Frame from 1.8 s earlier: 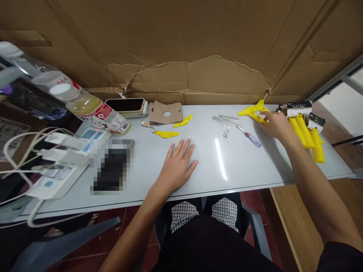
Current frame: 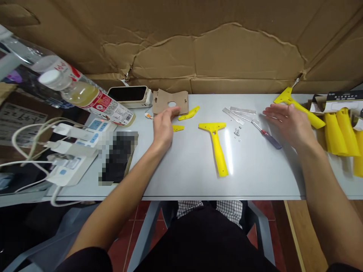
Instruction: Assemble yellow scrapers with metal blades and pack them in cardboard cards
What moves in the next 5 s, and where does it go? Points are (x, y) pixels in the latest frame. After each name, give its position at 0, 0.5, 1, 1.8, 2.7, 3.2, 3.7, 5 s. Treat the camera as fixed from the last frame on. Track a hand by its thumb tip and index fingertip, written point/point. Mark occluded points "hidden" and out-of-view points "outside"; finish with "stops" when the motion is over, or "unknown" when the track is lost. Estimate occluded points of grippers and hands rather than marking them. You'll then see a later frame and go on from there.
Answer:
yellow scraper handle: (218, 147) (218, 147) (218, 147) (218, 147) (215, 152) (218, 151) (218, 151) (204, 166)
metal scraper blade: (233, 116) (233, 116) (233, 116) (233, 116) (233, 116) (233, 116) hidden (218, 131)
yellow blade cover plate: (189, 114) (202, 115) (200, 119) stops
yellow blade cover plate: (178, 128) (188, 126) (186, 131) stops
brown cardboard cards: (171, 101) (180, 107) stops
left hand: (168, 107)/(179, 108) (196, 118)/(201, 121) (162, 105)/(176, 106) (190, 121)/(193, 120) (214, 149)/(216, 144) (214, 148)/(215, 146) (218, 153)/(222, 143) (217, 148)/(222, 142)
right hand: (285, 103)/(271, 108) (278, 107)/(266, 111) (291, 102)/(268, 108) (268, 117)/(261, 123) (267, 132)/(268, 129) (226, 148)/(228, 133) unknown

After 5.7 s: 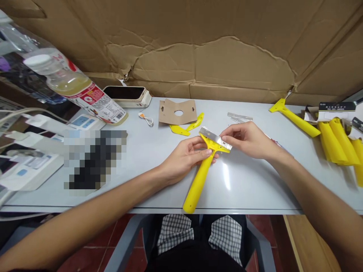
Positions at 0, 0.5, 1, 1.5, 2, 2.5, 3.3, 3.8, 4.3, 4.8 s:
yellow scraper handle: (201, 173) (199, 173) (198, 172) (189, 174) (188, 176) (187, 177) (199, 178) (198, 177) (199, 176) (207, 170)
metal scraper blade: (216, 138) (208, 139) (208, 136) (205, 138) (205, 141) (205, 141) (205, 139) (207, 139) (205, 138) (203, 134)
left hand: (214, 151)/(217, 144) (213, 149)/(213, 143) (213, 147)/(212, 142) (206, 137)/(205, 144) (207, 139)/(206, 148) (208, 139)/(207, 150) (211, 144)/(210, 146) (206, 140)/(204, 143) (207, 141)/(207, 142) (203, 137)/(202, 136)
right hand: (221, 139)/(219, 142) (219, 142)/(216, 145) (219, 139)/(215, 142) (213, 142)/(212, 148) (211, 146)/(211, 150) (212, 149)/(210, 151) (215, 151)/(212, 146) (233, 123)/(233, 129) (214, 149)/(210, 143) (214, 135)/(216, 138)

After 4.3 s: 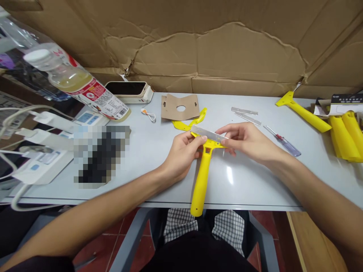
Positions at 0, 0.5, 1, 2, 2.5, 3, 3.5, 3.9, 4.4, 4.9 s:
yellow scraper handle: (202, 173) (210, 167) (214, 166) (219, 165) (232, 146) (235, 144) (234, 148) stops
metal scraper blade: (208, 134) (205, 130) (208, 130) (212, 129) (229, 114) (232, 112) (228, 115) (231, 113) (228, 115) (228, 117)
yellow blade cover plate: (199, 118) (199, 118) (199, 118) (199, 118) (199, 118) (199, 119) (199, 119) (205, 130) (203, 129) (199, 122)
brown cardboard cards: (180, 107) (180, 107) (180, 107) (180, 107) (180, 107) (180, 107) (183, 105) (199, 110) (200, 108) (200, 106)
left hand: (210, 137)/(210, 138) (206, 133)/(205, 132) (209, 134)/(210, 132) (203, 130)/(206, 132) (190, 119)/(193, 118) (195, 125)/(195, 124) (188, 124)/(192, 123) (195, 127)/(197, 126) (199, 133)/(200, 125) (190, 120)/(197, 114)
right hand: (217, 145)/(213, 139) (217, 131)/(220, 134) (216, 133)/(221, 137) (218, 131)/(222, 137) (235, 118)/(239, 122) (238, 115)/(244, 120) (235, 119)/(239, 122) (238, 116)/(241, 120) (237, 117)/(242, 121) (235, 119)/(242, 123)

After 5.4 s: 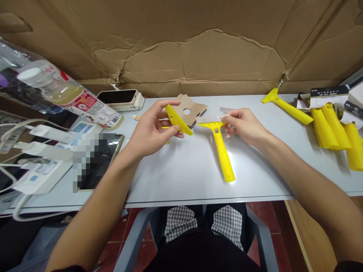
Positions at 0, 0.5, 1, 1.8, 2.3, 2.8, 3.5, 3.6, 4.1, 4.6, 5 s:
yellow scraper handle: (222, 149) (216, 157) (215, 156) (214, 155) (209, 157) (207, 159) (204, 162) (203, 163) (206, 163) (196, 156) (191, 159)
metal scraper blade: (210, 119) (205, 124) (203, 121) (200, 117) (202, 121) (199, 121) (199, 122) (199, 122) (201, 124) (202, 119) (200, 121)
yellow blade cover plate: (179, 121) (201, 122) (206, 123) (207, 123) (203, 126) (202, 127) (200, 130) (201, 130) (202, 131) (201, 125) (198, 127)
left hand: (182, 127)/(180, 106) (196, 119)/(191, 123) (205, 123)/(197, 127) (198, 124)/(194, 114) (201, 127)/(201, 124) (202, 128)/(201, 127) (203, 130)/(201, 129) (202, 129)/(201, 129) (199, 128)/(201, 127) (205, 130)/(209, 136) (203, 129)/(204, 140)
right hand: (221, 120)/(224, 124) (212, 126)/(216, 130) (211, 123)/(214, 129) (213, 120)/(214, 127) (214, 124)/(211, 118) (210, 129)/(209, 125) (208, 131)/(209, 126) (208, 132)/(209, 127) (209, 134)/(211, 125) (208, 129)/(213, 123) (205, 133)/(210, 126)

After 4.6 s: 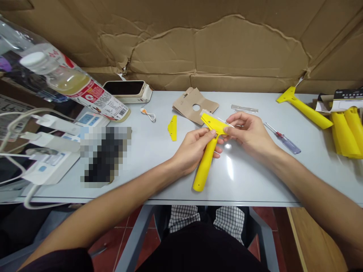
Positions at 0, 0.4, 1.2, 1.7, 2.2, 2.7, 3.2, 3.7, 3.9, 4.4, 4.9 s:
yellow scraper handle: (207, 156) (202, 160) (201, 162) (202, 165) (201, 173) (203, 170) (201, 161) (203, 156) (202, 156) (196, 161) (193, 156)
metal scraper blade: (216, 118) (213, 119) (218, 124) (223, 130) (221, 128) (230, 137) (218, 123) (219, 121) (220, 121) (218, 119) (215, 116)
yellow blade cover plate: (215, 125) (212, 126) (216, 130) (221, 137) (226, 148) (227, 144) (216, 129) (218, 128) (218, 128) (216, 128) hidden
small metal screw: hidden hidden hidden (238, 135) (219, 142) (220, 138) (210, 126) hidden hidden hidden hidden
left hand: (219, 130)/(221, 136) (216, 128)/(216, 140) (216, 133)/(214, 143) (220, 138)/(220, 153) (229, 150)/(225, 162) (224, 146)/(224, 158) (217, 133)/(216, 137) (217, 145)/(215, 124) (218, 145)/(214, 125) (219, 144)/(217, 133) (213, 136)/(210, 137)
right hand: (222, 129)/(227, 123) (219, 133)/(223, 125) (248, 137)/(242, 138) (246, 140)/(244, 144) (225, 141)/(222, 146) (224, 136)/(224, 128) (217, 140)/(220, 138) (219, 138)/(222, 136) (216, 137)/(222, 136) (230, 111)/(225, 130) (247, 128)/(243, 128)

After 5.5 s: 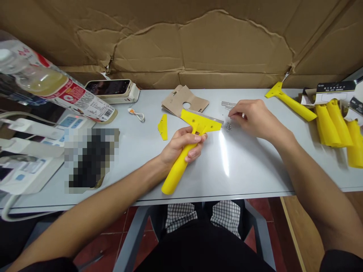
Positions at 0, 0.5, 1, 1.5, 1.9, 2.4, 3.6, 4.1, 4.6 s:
metal scraper blade: (204, 116) (202, 117) (204, 118) (205, 119) (199, 112) (201, 114) (201, 116) (201, 116) (196, 111)
small metal screw: (229, 116) (211, 131) (210, 128) (209, 125) (208, 123) (209, 125) (212, 130) (212, 130) (208, 124)
left hand: (205, 138)/(202, 140) (205, 140)/(204, 142) (206, 142)/(204, 145) (205, 142)/(203, 146) (198, 135)/(195, 137) (199, 136)/(197, 141) (202, 141)/(199, 145) (202, 142)/(200, 146) (199, 138)/(196, 140)
right hand: (233, 118)/(227, 122) (213, 131)/(211, 134) (209, 134)/(216, 123) (210, 135)/(218, 123) (251, 129)/(255, 120) (234, 113)/(233, 112) (218, 125)/(221, 126) (224, 122)/(219, 122) (269, 133)/(267, 125)

